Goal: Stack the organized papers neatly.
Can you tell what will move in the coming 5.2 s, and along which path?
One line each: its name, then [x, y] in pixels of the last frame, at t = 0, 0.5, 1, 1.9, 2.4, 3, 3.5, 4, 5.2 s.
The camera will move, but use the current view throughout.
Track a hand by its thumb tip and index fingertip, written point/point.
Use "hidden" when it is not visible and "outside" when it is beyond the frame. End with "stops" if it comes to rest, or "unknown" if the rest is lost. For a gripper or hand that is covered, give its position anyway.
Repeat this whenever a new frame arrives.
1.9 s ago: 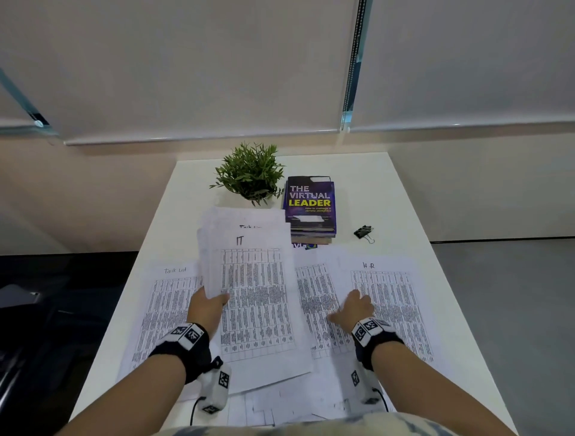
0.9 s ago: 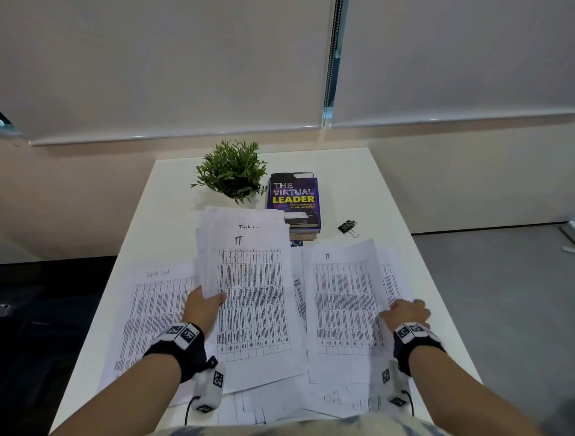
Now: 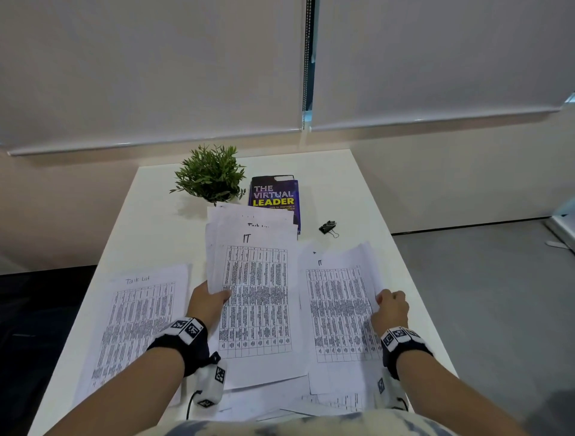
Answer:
thick stack of printed papers: [256, 297] [254, 298] [250, 289] [242, 299] [246, 300] [249, 299] [245, 299] [244, 296] [268, 270]
printed sheets headed IT: [341, 315] [359, 293] [310, 273] hidden hidden hidden hidden hidden hidden
printed sheets headed ADMIN: hidden hidden hidden [333, 311] [329, 322] [328, 326] [354, 288] [321, 257] hidden
left hand: [228, 291]/[226, 286] [228, 292]/[225, 288] [256, 282]/[256, 275] [216, 289]/[209, 285] [222, 289]/[216, 285] [226, 288]/[214, 279] [221, 289]/[217, 284] [240, 282]/[238, 276] [247, 255]/[236, 253]
right hand: [384, 318]/[378, 307] [398, 290]/[396, 285] [348, 266]/[342, 264] [354, 314]/[372, 300] [356, 310]/[364, 312] [359, 321]/[362, 314] [385, 271]/[386, 268] [363, 238]/[361, 234] [297, 259]/[298, 238]

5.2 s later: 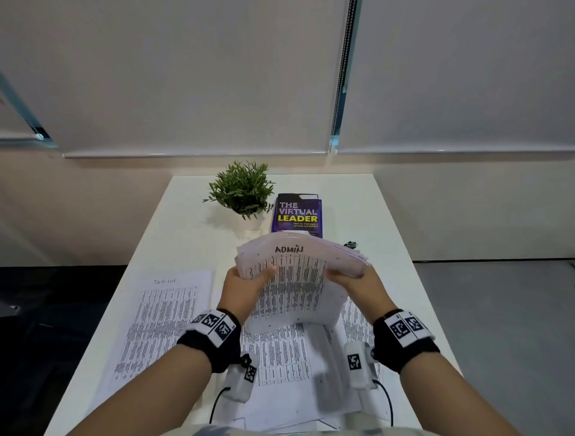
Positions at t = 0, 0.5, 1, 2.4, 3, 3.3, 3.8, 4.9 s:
thick stack of printed papers: [295, 281] [287, 225] [306, 258] [297, 291] stops
left hand: [277, 265]/[265, 263] [257, 217]/[247, 219] [248, 271]/[246, 266] [249, 284]/[248, 274] [253, 287]/[249, 282] [250, 289]/[245, 289] [240, 270]/[239, 266] [243, 293]/[232, 277]
right hand: [323, 274]/[325, 254] [354, 269]/[353, 259] [367, 274]/[369, 263] [354, 282]/[351, 273] [339, 297]/[342, 286] [341, 300]/[341, 284] [344, 298]/[346, 286] [345, 292]/[345, 283]

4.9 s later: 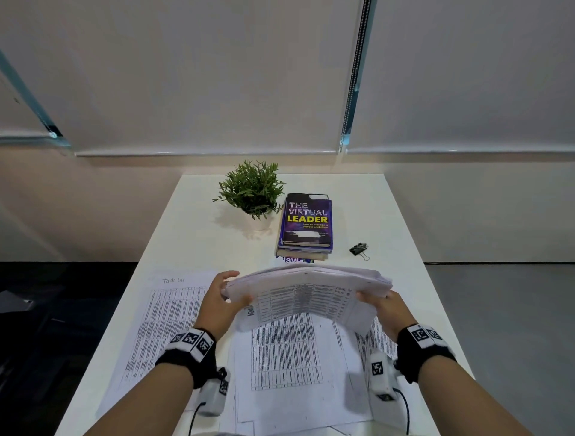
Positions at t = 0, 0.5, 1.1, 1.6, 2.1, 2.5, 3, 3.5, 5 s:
thick stack of printed papers: [305, 295] [299, 290] [301, 285] [301, 285] [304, 285] [304, 294] [304, 274] [309, 260] [175, 306]
left hand: [253, 295]/[242, 279] [258, 297]/[250, 285] [255, 293]/[252, 282] [257, 292]/[252, 282] [255, 284]/[249, 277] [259, 306]/[253, 294] [289, 268]/[293, 259] [269, 241]/[269, 230] [150, 319]/[151, 316]
right hand: [357, 296]/[357, 286] [352, 302]/[350, 288] [364, 270]/[361, 270] [371, 277]/[367, 272] [358, 287]/[360, 278] [353, 303]/[353, 289] [319, 277]/[318, 236] [337, 247]/[340, 241] [304, 338]/[337, 325]

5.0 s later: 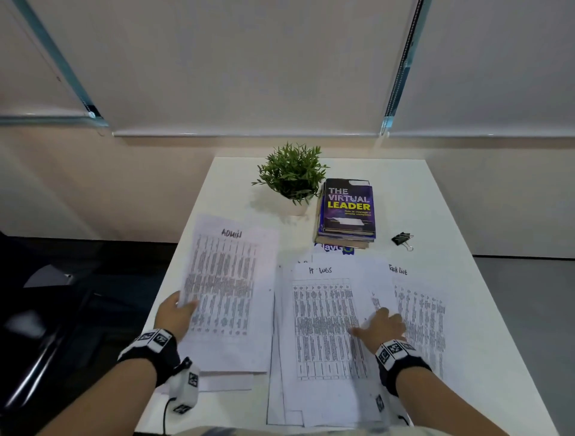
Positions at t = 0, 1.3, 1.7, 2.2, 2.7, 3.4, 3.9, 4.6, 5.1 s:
thick stack of printed papers: [226, 289] [213, 308] stops
bunch of papers with IT Logs sheet: [328, 333] [414, 348] [419, 344] [410, 339] [387, 302] [340, 302] [285, 300] [274, 307] [269, 301]
printed sheet with faint Admin heading: hidden [339, 342] [343, 338] [336, 340] [325, 313] hidden hidden hidden hidden
printed sheets headed ADMIN: hidden [355, 263] [355, 263] [355, 263] hidden hidden [354, 319] [334, 341] [367, 306]
left hand: [197, 301]/[197, 298] [330, 326]/[294, 300] [318, 315]/[321, 320] [313, 326]/[314, 321] [317, 286]/[318, 276] [307, 289]/[301, 282] [255, 293]/[247, 289] [244, 302]/[236, 296] [240, 296]/[233, 291]
right hand: [347, 328]/[380, 315] [444, 335]/[437, 331] [444, 332]/[441, 329] [435, 327]/[430, 323] [414, 294]/[426, 291] [375, 297]/[382, 289] [393, 325]/[387, 317] [348, 328]/[357, 318] [395, 301]/[396, 293]

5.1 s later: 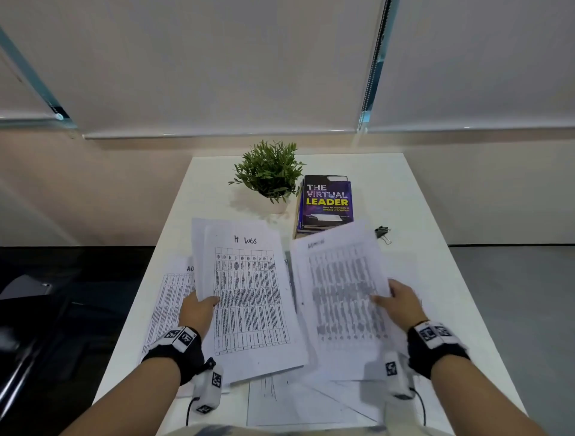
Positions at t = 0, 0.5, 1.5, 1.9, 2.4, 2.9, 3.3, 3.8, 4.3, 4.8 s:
bunch of papers with IT Logs sheet: [248, 301] [278, 291] [285, 283] [286, 281] [279, 278] [274, 284] [268, 283] [269, 284] [272, 284] [276, 285]
printed sheets headed ADMIN: [346, 301] [348, 280] hidden hidden hidden hidden hidden hidden hidden hidden
printed sheets headed Task list: [406, 274] [397, 294] [381, 325] [379, 328] [353, 330] [344, 333] [362, 328] [359, 328] [360, 329] [370, 320]
left hand: [218, 298]/[211, 294] [277, 289]/[276, 279] [259, 290]/[249, 284] [259, 289]/[250, 282] [250, 284]/[241, 279] [245, 287]/[237, 281] [240, 288]/[231, 282] [242, 287]/[233, 283] [246, 289]/[236, 284] [247, 289]/[238, 284]
right hand: [372, 295]/[373, 287] [377, 283]/[386, 291] [403, 341]/[436, 325] [414, 336]/[432, 325] [381, 319]/[390, 322] [380, 331]/[380, 319] [404, 318]/[399, 305] [396, 319]/[398, 303] [397, 321]/[399, 309] [409, 307]/[411, 313]

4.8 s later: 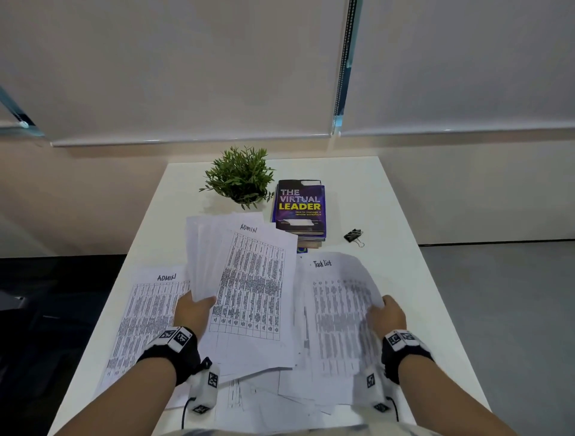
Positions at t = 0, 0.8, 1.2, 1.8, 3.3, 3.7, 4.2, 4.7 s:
bunch of papers with IT Logs sheet: [244, 292] [258, 259] [293, 302] [227, 290] [236, 299] [201, 293] [203, 296] [205, 300]
printed sheets headed Task list: [341, 324] [316, 293] hidden hidden hidden hidden hidden hidden
printed sheets with small IT heading: hidden hidden hidden hidden [313, 322] [316, 322] [296, 343] [293, 343]
left hand: [214, 298]/[206, 293] [269, 284]/[272, 282] [265, 300]/[262, 290] [203, 299]/[193, 297] [208, 299]/[202, 293] [173, 297]/[165, 295] [172, 298]/[166, 294] [174, 303]/[167, 298]
right hand: [378, 310]/[379, 316] [345, 276]/[361, 276] [326, 282]/[336, 274] [359, 324]/[364, 315] [312, 309]/[328, 306] [340, 322]/[361, 307] [311, 316]/[318, 324] [315, 326]/[317, 320]

